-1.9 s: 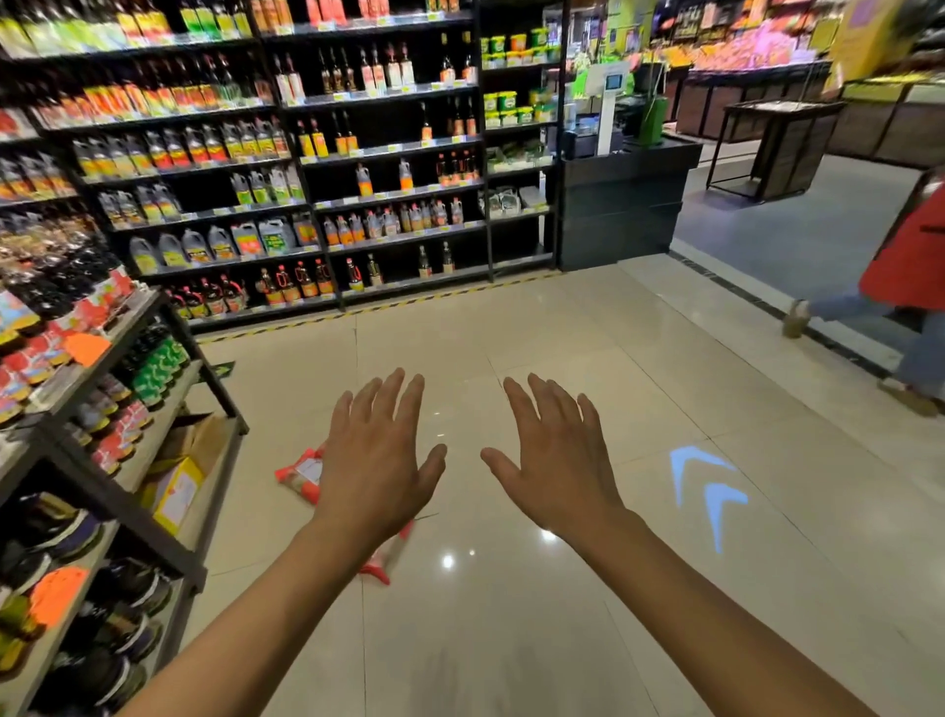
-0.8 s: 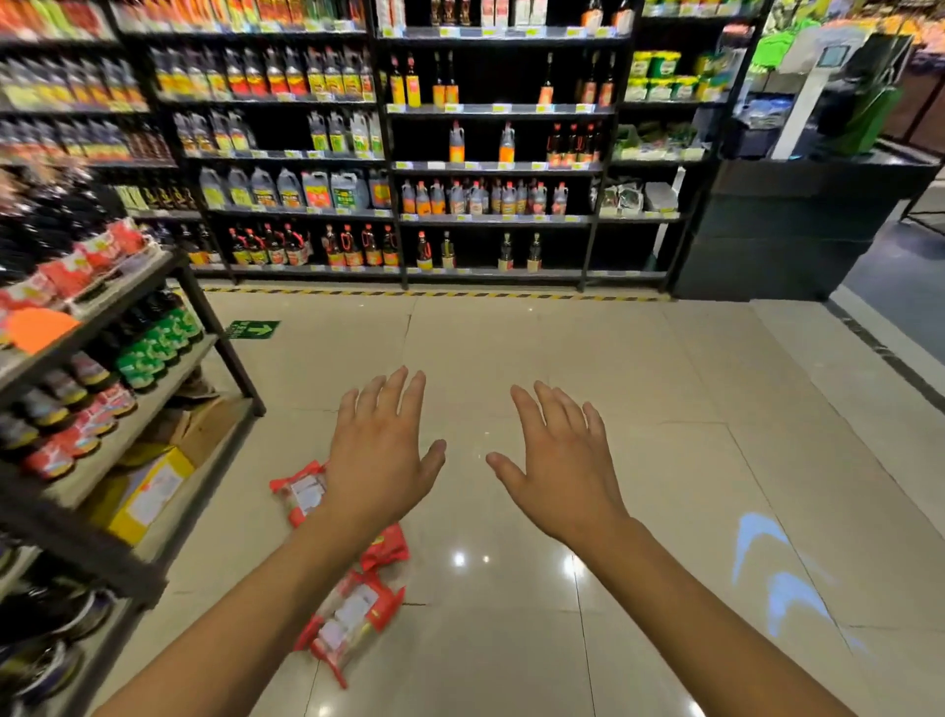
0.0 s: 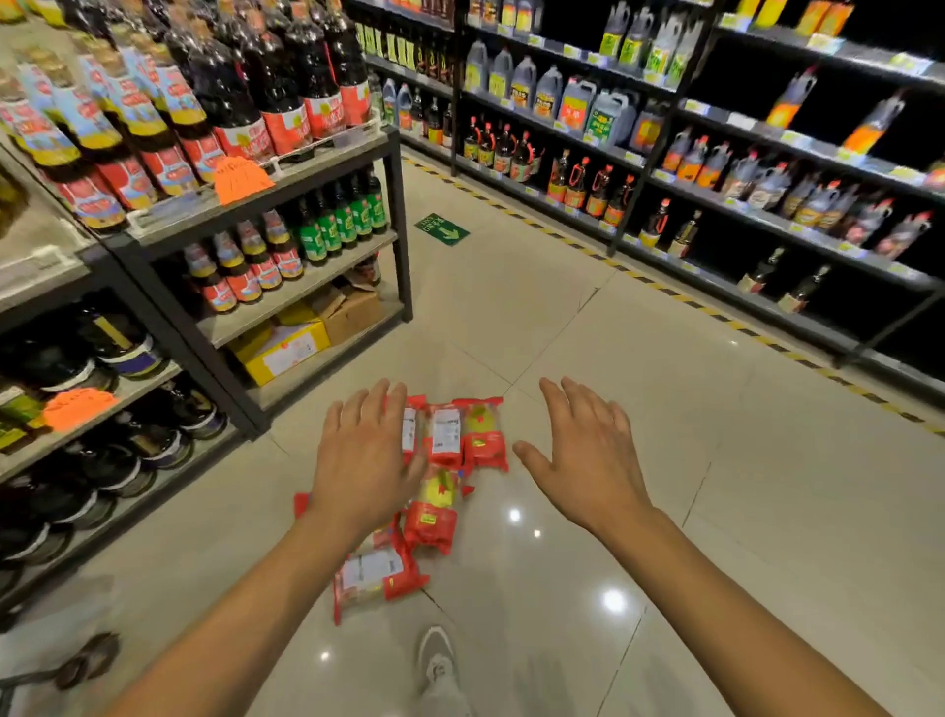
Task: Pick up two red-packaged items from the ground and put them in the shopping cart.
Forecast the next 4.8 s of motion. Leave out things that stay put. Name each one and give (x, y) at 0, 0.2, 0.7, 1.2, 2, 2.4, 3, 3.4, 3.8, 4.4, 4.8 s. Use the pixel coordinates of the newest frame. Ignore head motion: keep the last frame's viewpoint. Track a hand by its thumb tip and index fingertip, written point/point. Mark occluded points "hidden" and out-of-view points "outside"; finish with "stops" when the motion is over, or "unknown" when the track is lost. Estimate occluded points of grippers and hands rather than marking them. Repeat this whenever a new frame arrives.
red pack of paper cups: (434, 507) (434, 507) (434, 507) (434, 507) (430, 510) (409, 419) (308, 236) (257, 446) outside hidden hidden
red pack of paper cups: (483, 433) (483, 433) (483, 433) (483, 433) (486, 432) (484, 339) (459, 121) (386, 211) (269, 573) hidden hidden
left hand: (427, 440)/(395, 388) (443, 395)/(418, 345) (451, 376)/(423, 355) (443, 479)/(419, 466) (440, 484)/(417, 486) (424, 395)/(399, 396) (358, 177)/(292, 177) (354, 335)/(218, 412) unknown
right hand: (518, 432)/(546, 373) (518, 366)/(538, 317) (504, 338)/(508, 318) (486, 422)/(491, 405) (482, 431)/(502, 425) (487, 347)/(498, 326) (479, 133)/(463, 81) (435, 207)/(359, 147) (345, 579)/(206, 446) unknown

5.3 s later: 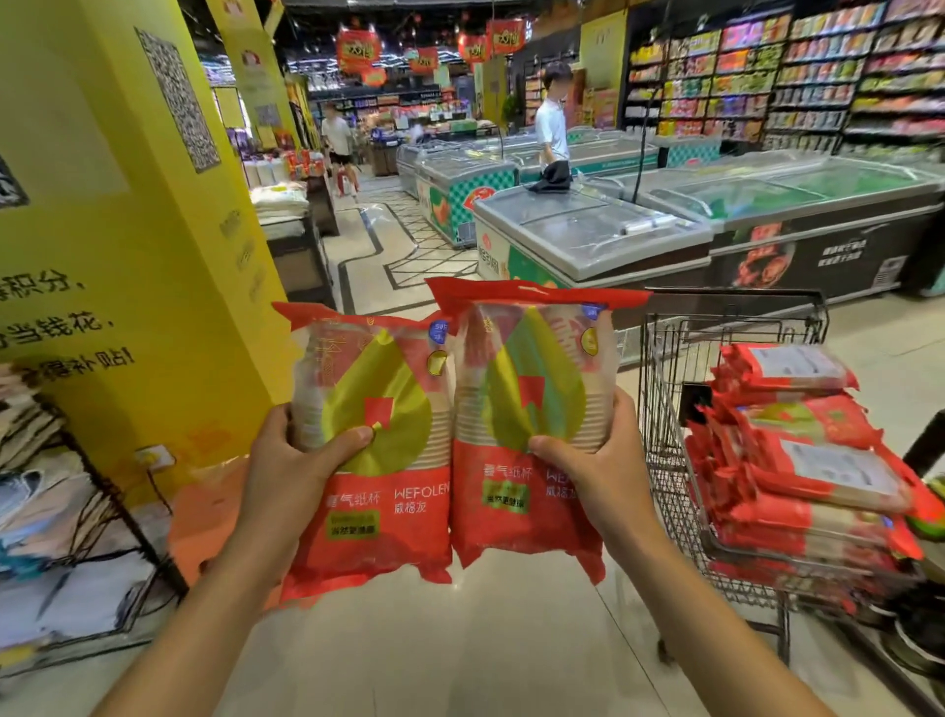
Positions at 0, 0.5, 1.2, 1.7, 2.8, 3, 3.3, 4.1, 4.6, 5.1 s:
red pack of paper cups: (369, 444) (454, 311) (644, 264) (756, 277) (805, 350) (803, 336) (799, 343) (786, 293) stops
red pack of paper cups: (532, 421) (572, 330) (735, 344) (853, 430) (825, 496) (826, 488) (827, 487) (866, 487) stops
left hand: (374, 428)/(336, 408) (454, 299)/(441, 294) (651, 269)/(642, 262) (776, 319)/(775, 312) (809, 383)/(814, 374) (807, 370)/(826, 360) (792, 378)/(813, 366) (837, 352)/(861, 350) (826, 386)/(890, 389) (757, 499)/(832, 528)
right hand: (524, 442)/(578, 385) (546, 322)/(593, 294) (715, 310)/(770, 307) (830, 371)/(880, 384) (839, 429)/(866, 473) (833, 419)/(864, 463) (830, 417)/(873, 461) (849, 364)/(925, 386) (812, 383)/(876, 401) (719, 465)/(754, 546)

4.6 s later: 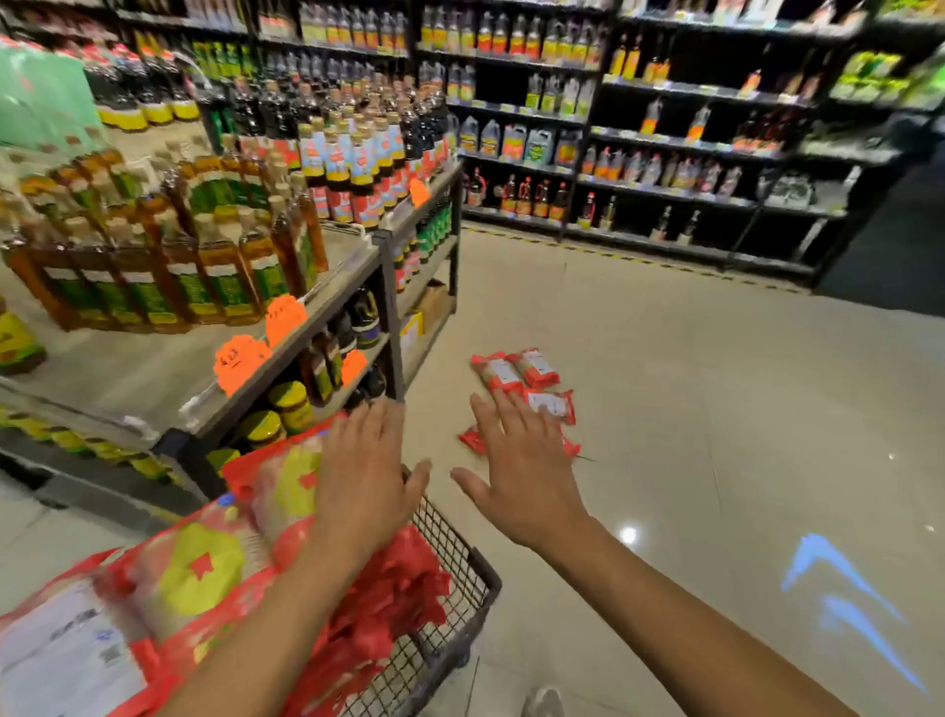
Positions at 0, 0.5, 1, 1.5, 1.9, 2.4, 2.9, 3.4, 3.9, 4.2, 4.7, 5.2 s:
red pack of paper cups: (528, 436) (528, 436) (528, 436) (528, 436) (528, 436) (528, 436) (528, 436) (515, 440) (545, 395) (552, 289) (525, 186) (503, 234)
red pack of paper cups: (569, 446) (569, 446) (569, 446) (569, 446) (569, 446) (569, 446) (569, 446) (547, 454) (583, 380) (606, 265) (592, 151) (559, 177)
left hand: (428, 458)/(397, 407) (674, 445)/(645, 398) (729, 423)/(711, 375) (669, 345)/(648, 316) (620, 333)/(604, 309) (580, 355)/(569, 336) (549, 420)/(539, 402) (538, 436)/(533, 421) (561, 374)/(547, 370) (574, 264)/(556, 253) (558, 156)/(532, 136) (548, 195)/(522, 171)
right hand: (452, 465)/(478, 395) (737, 455)/(749, 412) (803, 410)/(792, 375) (692, 331)/(706, 303) (642, 316)/(651, 299) (595, 354)/(606, 344) (555, 428)/(574, 426) (548, 445)/(567, 458) (579, 375)/(599, 376) (604, 261)/(625, 255) (591, 147)/(608, 135) (562, 176)/(552, 155)

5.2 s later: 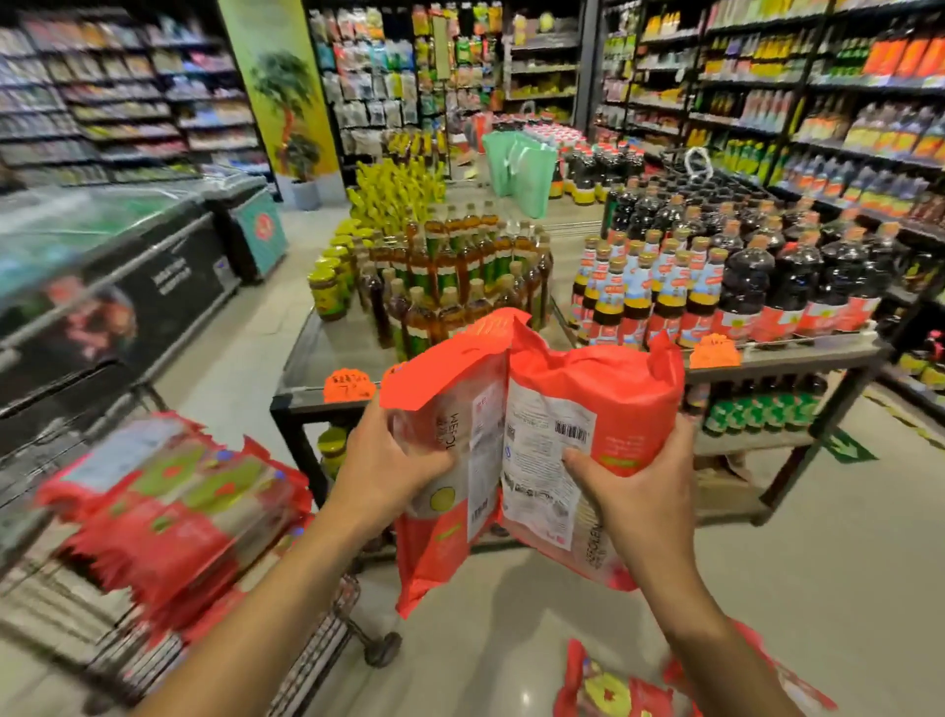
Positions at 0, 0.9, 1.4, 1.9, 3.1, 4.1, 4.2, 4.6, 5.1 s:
red pack of paper cups: (447, 455) outside outside outside outside (75, 598) (80, 601) (41, 585) outside
red pack of paper cups: (579, 451) outside outside outside outside (79, 618) (79, 623) (54, 600) outside
left hand: (459, 456)/(430, 394) outside outside outside outside (34, 623)/(78, 585) (38, 627)/(83, 585) (27, 599)/(65, 561) outside/(9, 534)
right hand: (562, 454)/(641, 413) outside outside outside outside/(10, 573) (62, 635)/(94, 610) (53, 642)/(95, 609) (21, 607)/(76, 578) outside/(10, 560)

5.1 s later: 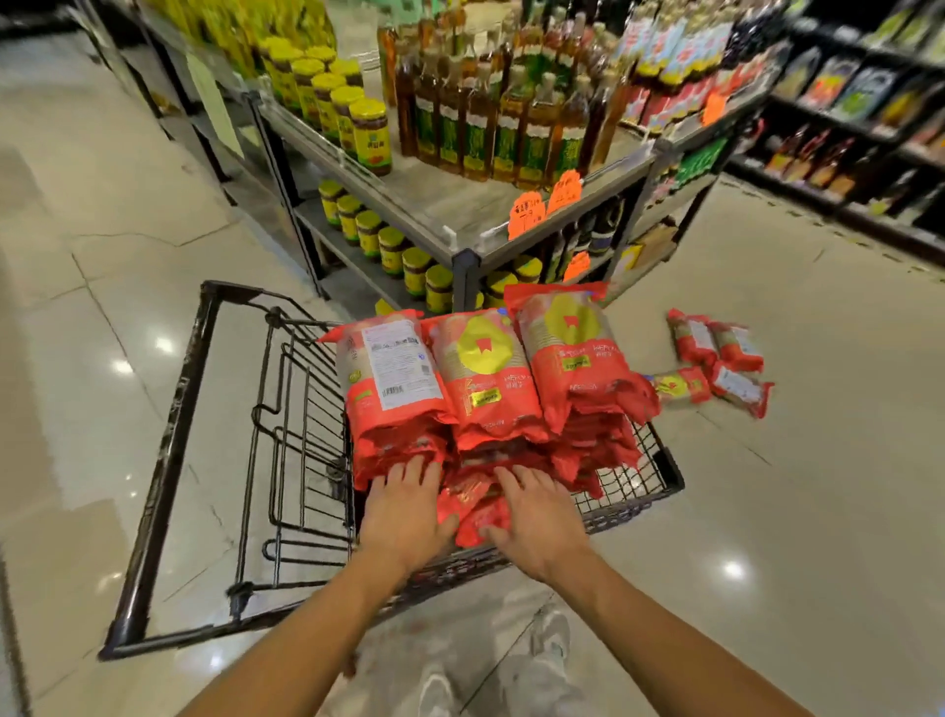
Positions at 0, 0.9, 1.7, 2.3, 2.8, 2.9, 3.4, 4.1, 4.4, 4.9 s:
red pack of paper cups: (676, 387) (676, 387) (676, 387) (676, 387) (676, 387) (676, 387) (679, 386) (702, 364) (773, 305) (928, 261)
red pack of paper cups: (740, 389) (740, 389) (740, 389) (740, 389) (740, 389) (740, 389) (736, 389) (762, 366) (839, 297) outside
left hand: (458, 511)/(437, 460) outside (941, 346)/(918, 312) (900, 263)/(867, 252) (776, 315)/(759, 303) (750, 336)/(736, 321) (696, 382)/(685, 362) (718, 361)/(705, 343) (791, 303)/(772, 284) outside/(913, 213)
right hand: (480, 517)/(498, 459) outside outside (920, 273)/(923, 256) (798, 321)/(794, 308) (775, 339)/(772, 326) (716, 377)/(712, 356) (750, 356)/(748, 337) (838, 286)/(834, 275) outside

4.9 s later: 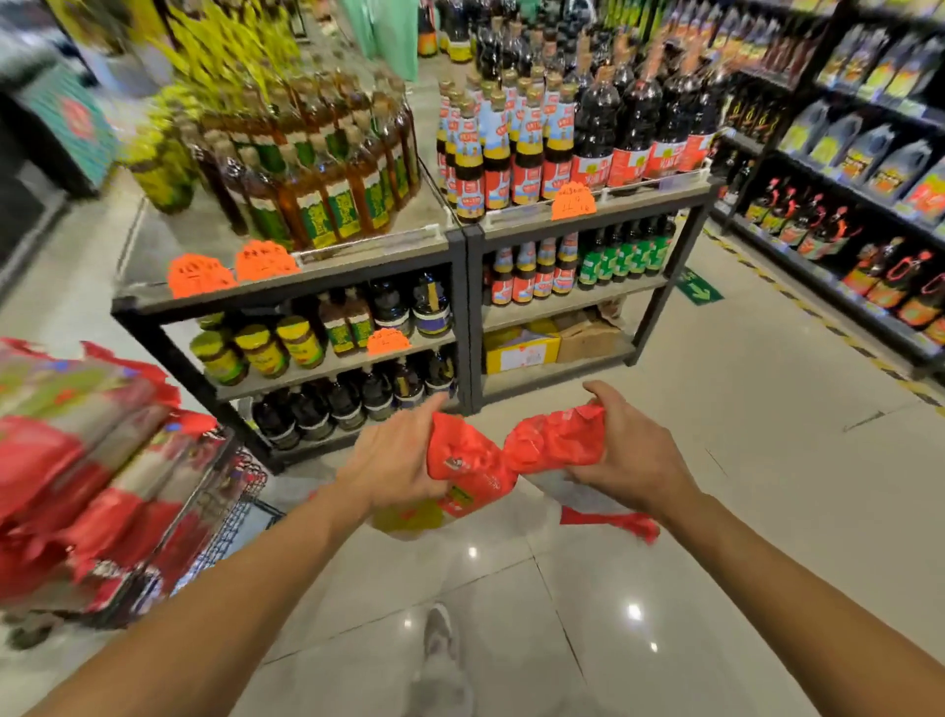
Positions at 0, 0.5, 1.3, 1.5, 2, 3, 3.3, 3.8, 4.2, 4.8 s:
red pack of paper cups: (440, 476) (139, 651) outside outside outside outside outside outside outside outside
red pack of paper cups: (573, 466) (252, 654) outside outside outside outside outside outside outside outside
left hand: (458, 485)/(449, 397) (115, 690)/(93, 601) outside outside outside outside outside outside outside outside
right hand: (557, 469)/(583, 384) (259, 632)/(257, 537) outside outside outside outside outside outside outside outside

